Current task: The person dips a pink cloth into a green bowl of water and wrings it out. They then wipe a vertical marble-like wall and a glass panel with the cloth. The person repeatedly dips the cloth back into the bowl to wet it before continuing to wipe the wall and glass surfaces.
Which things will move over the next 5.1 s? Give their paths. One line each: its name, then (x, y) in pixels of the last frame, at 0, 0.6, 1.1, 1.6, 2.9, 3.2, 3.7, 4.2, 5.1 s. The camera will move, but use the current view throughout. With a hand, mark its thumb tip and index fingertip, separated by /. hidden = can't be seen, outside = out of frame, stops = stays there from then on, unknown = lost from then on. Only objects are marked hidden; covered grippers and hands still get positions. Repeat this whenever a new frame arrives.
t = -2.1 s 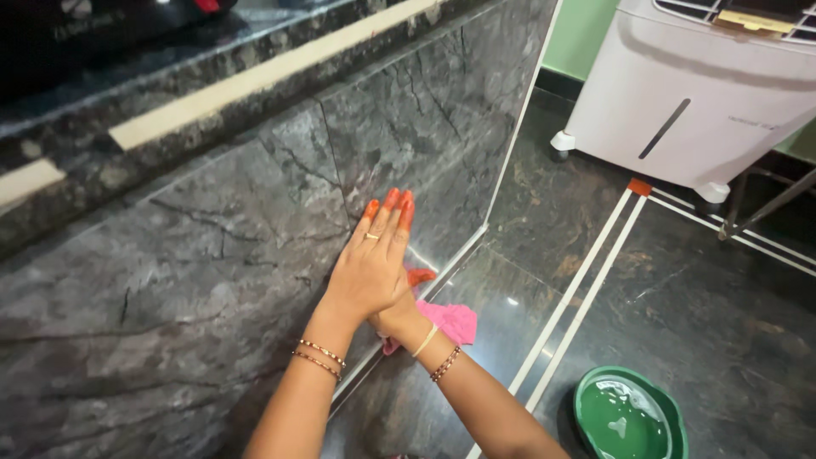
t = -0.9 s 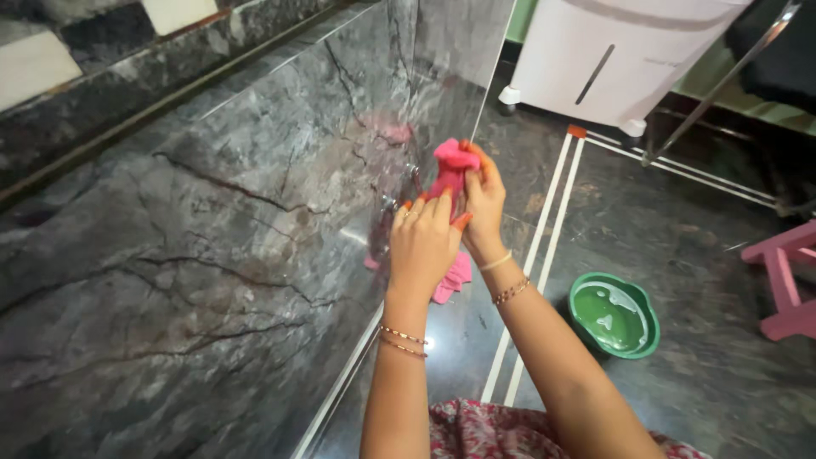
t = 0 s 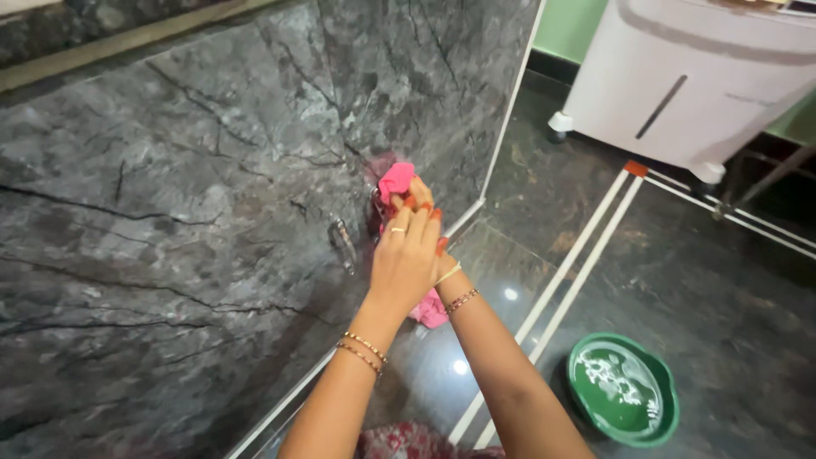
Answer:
pink cloth: (405, 236) (430, 239) (441, 262) (451, 202) (458, 228) (449, 242) (451, 191) (460, 239) (436, 260)
left hand: (442, 244)/(433, 214) (452, 215)/(442, 180) (454, 213)/(445, 169) (461, 221)/(448, 169) (470, 236)/(446, 190) (471, 245)/(449, 199) (480, 256)/(459, 208) (466, 274)/(445, 228) (456, 281)/(427, 234)
right hand: (389, 216)/(392, 194) (416, 193)/(434, 169) (380, 222)/(404, 189) (462, 159)/(480, 147) (469, 202)/(442, 205) (453, 192)/(434, 190) (442, 183)/(452, 169) (481, 189)/(485, 186) (426, 266)/(414, 270)

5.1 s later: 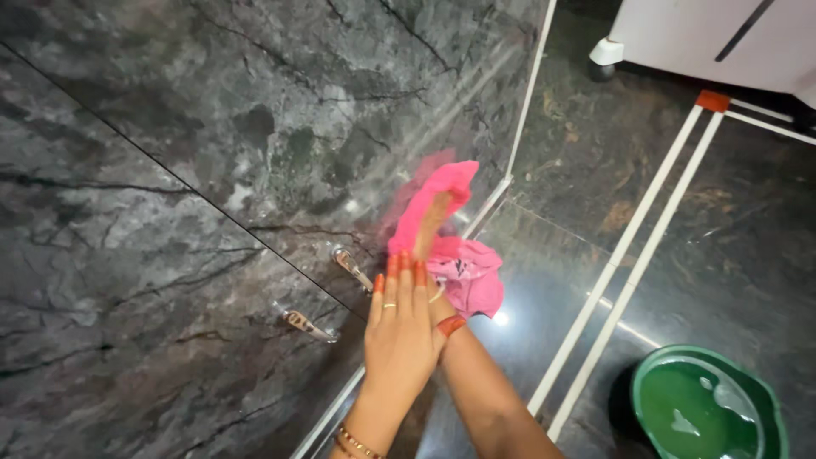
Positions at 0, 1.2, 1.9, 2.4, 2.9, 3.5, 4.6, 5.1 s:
pink cloth: (446, 242) (441, 266) (441, 300) (425, 284) (428, 285) (433, 292) (432, 310) (441, 301)
left hand: (464, 321)/(416, 262) (322, 324)/(330, 276) (322, 336)/(319, 294) (313, 322)/(301, 290) (320, 319)/(308, 285) (319, 320)/(311, 296) (352, 296)/(347, 276) (355, 293)/(348, 274)
right hand: (434, 253)/(422, 256) (396, 233)/(407, 208) (369, 268)/(374, 254) (340, 226)/(351, 213) (368, 247)/(375, 232) (379, 252)/(385, 245) (352, 336)/(358, 312) (373, 319)/(378, 302)

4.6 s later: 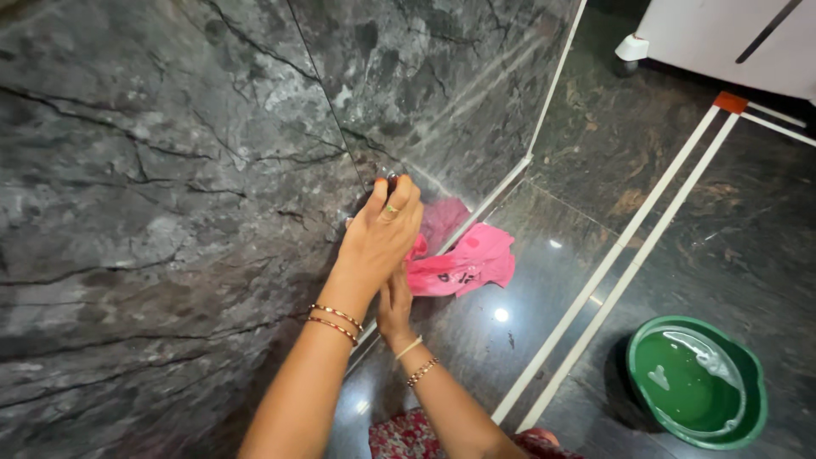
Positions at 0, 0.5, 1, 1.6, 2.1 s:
right hand: (385, 281)/(392, 261) (401, 275)/(406, 261) (414, 273)/(418, 271) (431, 259)/(436, 244) (439, 258)/(439, 248)

